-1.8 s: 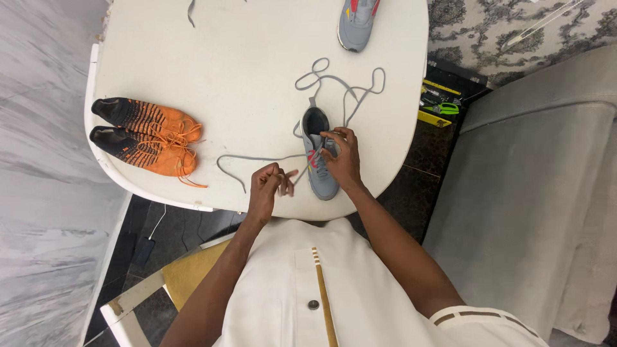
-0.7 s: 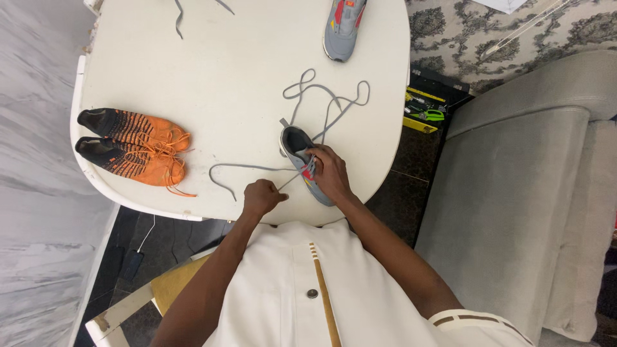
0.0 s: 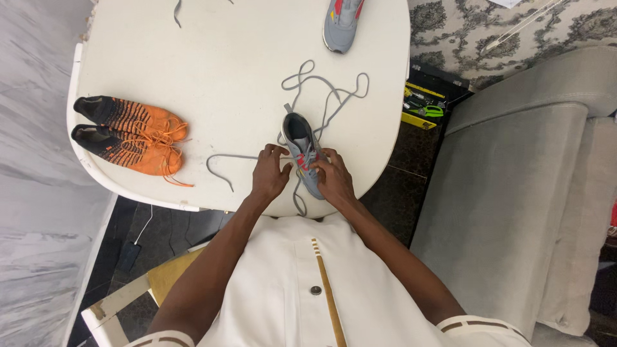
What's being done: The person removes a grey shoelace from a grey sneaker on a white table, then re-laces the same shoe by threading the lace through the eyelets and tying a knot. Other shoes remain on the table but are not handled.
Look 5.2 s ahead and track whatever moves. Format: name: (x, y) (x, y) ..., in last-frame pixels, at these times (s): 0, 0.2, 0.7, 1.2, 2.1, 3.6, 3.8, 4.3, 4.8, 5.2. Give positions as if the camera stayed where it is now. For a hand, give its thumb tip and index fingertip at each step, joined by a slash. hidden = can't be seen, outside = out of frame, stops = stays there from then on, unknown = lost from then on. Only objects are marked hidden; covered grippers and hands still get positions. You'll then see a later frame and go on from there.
grey sneaker with red and yellow accents: (305, 155) (305, 154) (311, 153) (317, 158) (312, 159) (313, 160) (313, 160) (313, 159) (313, 160) (312, 164)
grey shoelace: (300, 162) (301, 162) (301, 164) (311, 163) (307, 162) (312, 164) (312, 163) (314, 161) (314, 162) (316, 167)
left hand: (290, 166)/(285, 155) (298, 165)/(295, 165) (294, 171)/(294, 166) (309, 157)/(310, 143) (297, 162)/(307, 146) (308, 157)/(307, 146) (309, 156)/(307, 146) (311, 153)/(309, 144) (313, 156)/(311, 146) (308, 159)/(311, 150)
right hand: (319, 171)/(312, 168) (322, 170)/(313, 167) (321, 164)/(317, 160) (320, 141)/(321, 146) (316, 159)/(312, 153) (318, 144)/(316, 152) (315, 144)/(318, 157) (320, 146)/(317, 148) (319, 145)/(321, 159) (335, 152)/(330, 158)

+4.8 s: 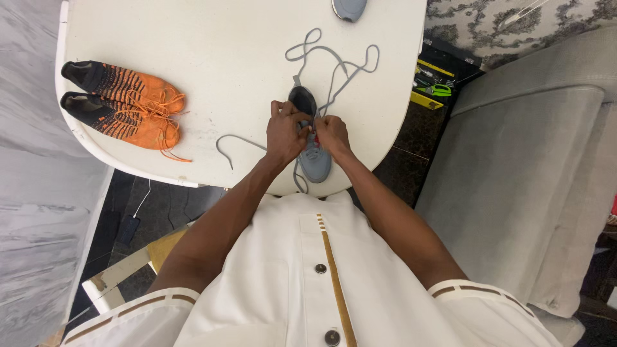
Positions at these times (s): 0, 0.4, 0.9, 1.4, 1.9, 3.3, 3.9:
grey shoelace: (311, 138) (313, 144) (316, 140) (315, 134) (316, 135) (326, 129) (337, 118)
right hand: (317, 121)/(318, 136) (333, 128)/(328, 135) (327, 128)/(325, 135) (316, 139)/(314, 129) (331, 132)/(329, 135) (348, 122)/(344, 129) (376, 112)/(373, 111)

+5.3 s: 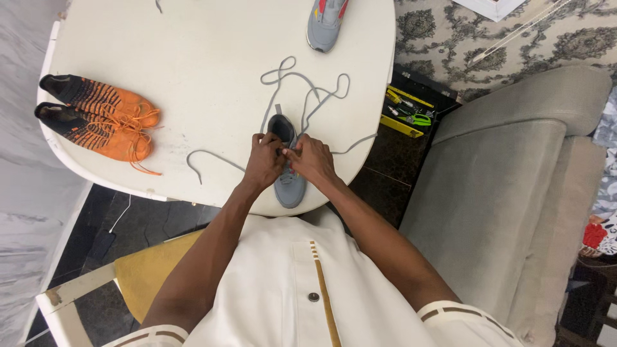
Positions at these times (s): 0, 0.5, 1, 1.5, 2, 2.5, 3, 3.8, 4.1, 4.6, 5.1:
grey sneaker with red and yellow accents: (286, 164) (290, 159) (301, 143) (310, 134) (323, 110) (332, 112) (328, 111) (322, 116) (321, 113) stops
grey shoelace: (288, 162) (292, 158) (299, 138) (314, 124) (317, 103) (318, 102) (315, 95) (286, 86) (291, 100) (291, 100) (316, 102)
left hand: (283, 156)/(283, 150) (284, 162)/(284, 161) (288, 151)/(282, 154) (297, 132)/(302, 134) (297, 105)/(302, 110) (294, 103)/(296, 111) (283, 102)/(280, 109) (219, 67)/(221, 74) (198, 88)/(197, 83) (278, 115)/(283, 109) (296, 115)/(293, 116)
right hand: (284, 152)/(299, 151) (301, 145)/(304, 151) (321, 132)/(322, 140) (328, 125)/(329, 131) (338, 108)/(335, 115) (339, 112)/(337, 119) (336, 112)/(335, 116) (329, 114)/(330, 119) (321, 113)/(327, 102) (313, 119)/(315, 103) (319, 127)/(329, 114)

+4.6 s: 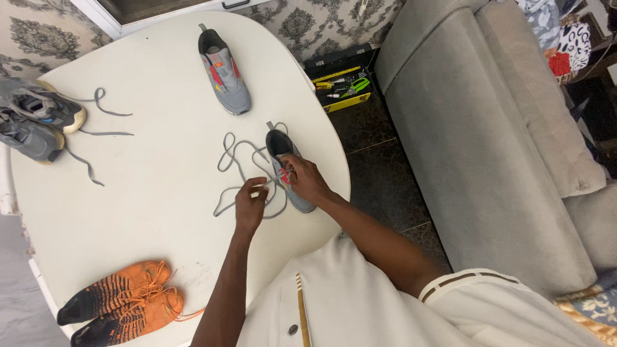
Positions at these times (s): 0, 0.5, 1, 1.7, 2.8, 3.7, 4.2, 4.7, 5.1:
grey sneaker with red and yellow accents: (288, 172) (289, 171) (286, 175) (285, 171) (287, 158) stops
grey shoelace: (268, 191) (282, 177) (274, 180) (269, 186) (269, 160) (284, 144) (333, 136) (324, 129) (288, 162)
left hand: (264, 190)/(264, 183) (277, 178)/(276, 179) (266, 187)/(268, 189) (265, 196)/(262, 193) (249, 138)/(260, 136) (248, 157)/(251, 150) (291, 165)/(295, 158) (312, 149)/(314, 138) (268, 171)/(275, 163)
right hand: (292, 173)/(284, 160) (301, 175)/(301, 159) (295, 184)/(295, 164) (297, 184)/(294, 163) (259, 193)/(257, 202) (343, 147)/(337, 148) (395, 117)/(388, 117) (306, 149)/(313, 152) (299, 158)/(299, 156)

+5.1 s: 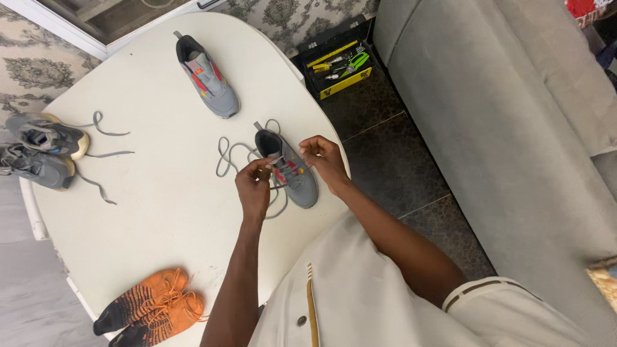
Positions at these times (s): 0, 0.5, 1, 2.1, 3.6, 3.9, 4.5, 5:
grey shoelace: (278, 166) (289, 167) stops
left hand: (269, 170)/(274, 160) (282, 163)/(282, 161) (288, 163)/(288, 161) (289, 159)/(286, 157) (287, 158)/(285, 159) (288, 158)/(286, 161) stops
right hand: (299, 152)/(298, 150) (294, 163)/(300, 156) (296, 161)/(300, 164) (296, 160)/(299, 162) (294, 162)/(296, 160) (293, 164)/(296, 162) (291, 165)/(295, 161) (297, 160)/(297, 158)

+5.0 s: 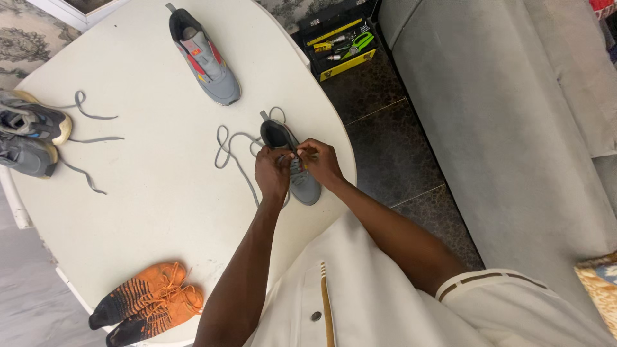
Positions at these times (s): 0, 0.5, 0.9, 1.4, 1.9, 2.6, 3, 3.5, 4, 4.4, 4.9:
grey sneaker with red and yellow accents: (292, 163) (291, 164) (296, 158) (306, 174) (324, 179) (341, 174) (341, 173) (327, 164) (327, 162) (324, 167) (324, 167)
grey shoelace: (294, 159) (296, 161) (298, 155) (307, 171) (321, 174) (358, 163) (376, 161) (364, 139) (331, 159) (325, 166) (325, 167)
left hand: (291, 157)/(288, 155) (291, 158)/(288, 156) (289, 162)/(288, 162) (299, 169)/(296, 179) (303, 174)/(300, 185) (350, 167)/(345, 168) (341, 169)/(338, 172) (319, 177)/(319, 155) (317, 174)/(309, 166) (308, 179)/(306, 183) (306, 181)/(306, 182)
right hand: (298, 153)/(298, 152) (308, 146)/(307, 148) (337, 131)/(334, 134) (332, 145)/(332, 150) (334, 147)/(335, 152) (377, 170)/(384, 167) (415, 163)/(419, 176) (458, 143)/(453, 148) (380, 159)/(384, 150) (342, 153)/(339, 146) (342, 154)/(327, 141)

